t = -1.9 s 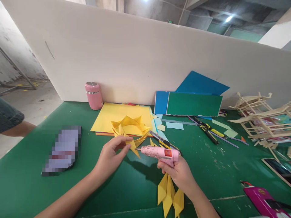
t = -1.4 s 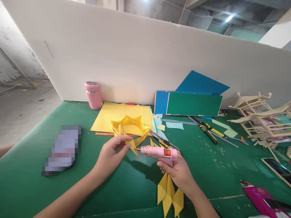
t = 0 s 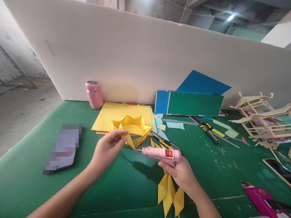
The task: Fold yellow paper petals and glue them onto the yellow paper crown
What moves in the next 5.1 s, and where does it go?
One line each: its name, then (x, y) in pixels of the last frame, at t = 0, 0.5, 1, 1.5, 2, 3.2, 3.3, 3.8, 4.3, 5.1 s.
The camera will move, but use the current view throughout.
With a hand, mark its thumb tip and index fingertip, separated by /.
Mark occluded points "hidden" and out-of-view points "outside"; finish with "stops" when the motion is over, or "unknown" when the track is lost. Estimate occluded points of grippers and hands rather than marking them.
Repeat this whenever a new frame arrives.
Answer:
pink hot glue gun: (163, 154) (178, 142) (180, 140) (177, 141) (185, 152) stops
yellow paper crown: (131, 128) (131, 128) (131, 128) (131, 128) (131, 128) (137, 136) (137, 136) (135, 136) stops
large yellow paper petal: (130, 141) (128, 140) (129, 139) (133, 142) (140, 141) (159, 124) (154, 127) (146, 132) (144, 134) (144, 135)
left hand: (129, 138)/(127, 134) (125, 137)/(125, 132) (127, 140)/(122, 137) (129, 142)/(130, 140) (132, 144)/(130, 142) (139, 145)/(136, 143) (139, 145)/(136, 143) stops
right hand: (157, 160)/(154, 162) (175, 147)/(176, 144) (181, 142)/(186, 148) (175, 140)/(172, 142) (143, 138)/(143, 139) (160, 123)/(161, 127) (155, 125)/(157, 129) (148, 132)/(150, 135) (147, 133)/(149, 137) (146, 134)/(148, 138)

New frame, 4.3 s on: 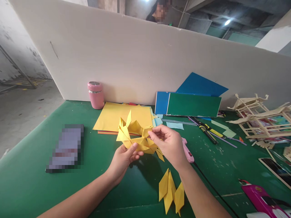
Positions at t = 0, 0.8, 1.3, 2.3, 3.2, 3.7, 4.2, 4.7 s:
left hand: (140, 143)/(140, 143) (140, 143)/(139, 143) (141, 142)/(139, 142) (140, 143)/(139, 142) (139, 142)/(136, 145) stops
right hand: (149, 132)/(150, 136) (148, 132)/(150, 137) (148, 133)/(150, 137) (148, 133)/(148, 134) (146, 133)/(149, 136) (143, 136)/(147, 138) (142, 142)/(143, 126) (141, 143)/(142, 125)

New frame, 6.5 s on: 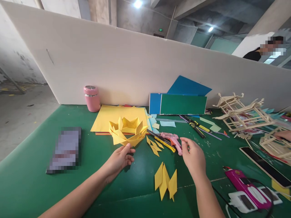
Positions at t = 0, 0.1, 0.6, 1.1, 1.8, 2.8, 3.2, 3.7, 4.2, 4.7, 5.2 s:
pink hot glue gun: (173, 139) (173, 139) (180, 133) (181, 129) (182, 132) (168, 154) (163, 155) (158, 157) (156, 157) (156, 157) (162, 155)
small yellow paper petal: hidden hidden (154, 142) (154, 142) hidden (134, 152) (131, 148) (130, 147) (129, 149) (128, 148) (128, 146)
left hand: (130, 144)/(133, 147) (128, 145)/(133, 147) (152, 159)/(160, 156) (146, 158)/(155, 148) (144, 159)/(149, 161) (132, 155)/(132, 152) (131, 148)/(128, 145) (130, 145)/(129, 149) (130, 145)/(130, 151) (128, 144)/(128, 150) (127, 142)/(126, 146)
right hand: (182, 141)/(178, 140) (178, 144)/(177, 142) (182, 141)/(178, 139) (184, 139)/(181, 136) (179, 141)/(176, 140) (162, 165)/(155, 160) (162, 168)/(156, 164) (156, 167)/(156, 165) (155, 167)/(156, 167) (156, 166)/(157, 168) (160, 165)/(160, 163)

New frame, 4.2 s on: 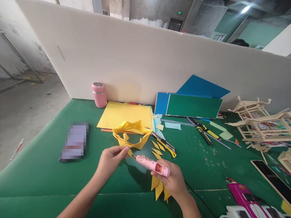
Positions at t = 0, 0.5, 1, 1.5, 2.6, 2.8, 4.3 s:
pink hot glue gun: (154, 166) (154, 166) (160, 164) (173, 148) (174, 148) (173, 151) (173, 151)
small yellow paper petal: (130, 152) (129, 151) (129, 150) (128, 153) (129, 156) (133, 160) (135, 144)
left hand: (131, 148)/(131, 152) (130, 146)/(129, 150) (129, 144)/(128, 146) (129, 148)/(131, 146) (132, 152)/(128, 151) (135, 158)/(131, 156) (129, 148)/(128, 144)
right hand: (153, 172)/(155, 169) (154, 171)/(156, 170) (158, 170)/(159, 166) (175, 150)/(178, 157) (176, 147)/(178, 151) (142, 154)/(139, 153) (141, 138)/(138, 142)

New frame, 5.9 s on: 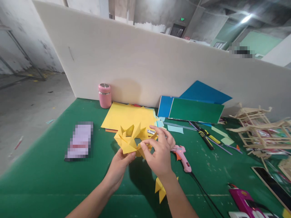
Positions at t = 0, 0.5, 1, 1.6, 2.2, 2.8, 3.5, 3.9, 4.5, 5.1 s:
right hand: (145, 142)/(142, 147) (145, 142)/(143, 148) (141, 147)/(141, 144) (140, 148)/(141, 150) (139, 149)/(141, 151) (141, 148)/(140, 150) stops

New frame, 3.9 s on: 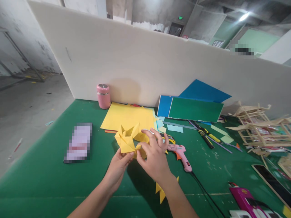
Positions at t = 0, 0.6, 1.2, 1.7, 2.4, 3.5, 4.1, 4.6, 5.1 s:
pink hot glue gun: (180, 152) (180, 152) (180, 152) (180, 152) (178, 151) (178, 151) (169, 150) (167, 157) (165, 157)
yellow paper crown: (132, 140) (132, 140) (131, 140) (132, 138) (125, 129) stops
small yellow paper petal: hidden hidden hidden (153, 150) (153, 150) (143, 152) (143, 156) stops
left hand: (135, 151)/(133, 144) (134, 150)/(131, 145) (134, 150)/(129, 144) (126, 144)/(122, 138) (115, 140)/(108, 133) (142, 163)/(148, 157) (143, 159)/(139, 157) (142, 157)/(139, 154) (142, 156)/(139, 153)
right hand: (140, 149)/(139, 151) (140, 148)/(138, 151) (141, 147)/(138, 146) (170, 149)/(166, 144) (178, 151)/(175, 146) (183, 160)/(181, 156) (169, 161)/(168, 161) (163, 161)/(160, 159) (161, 160)/(159, 158)

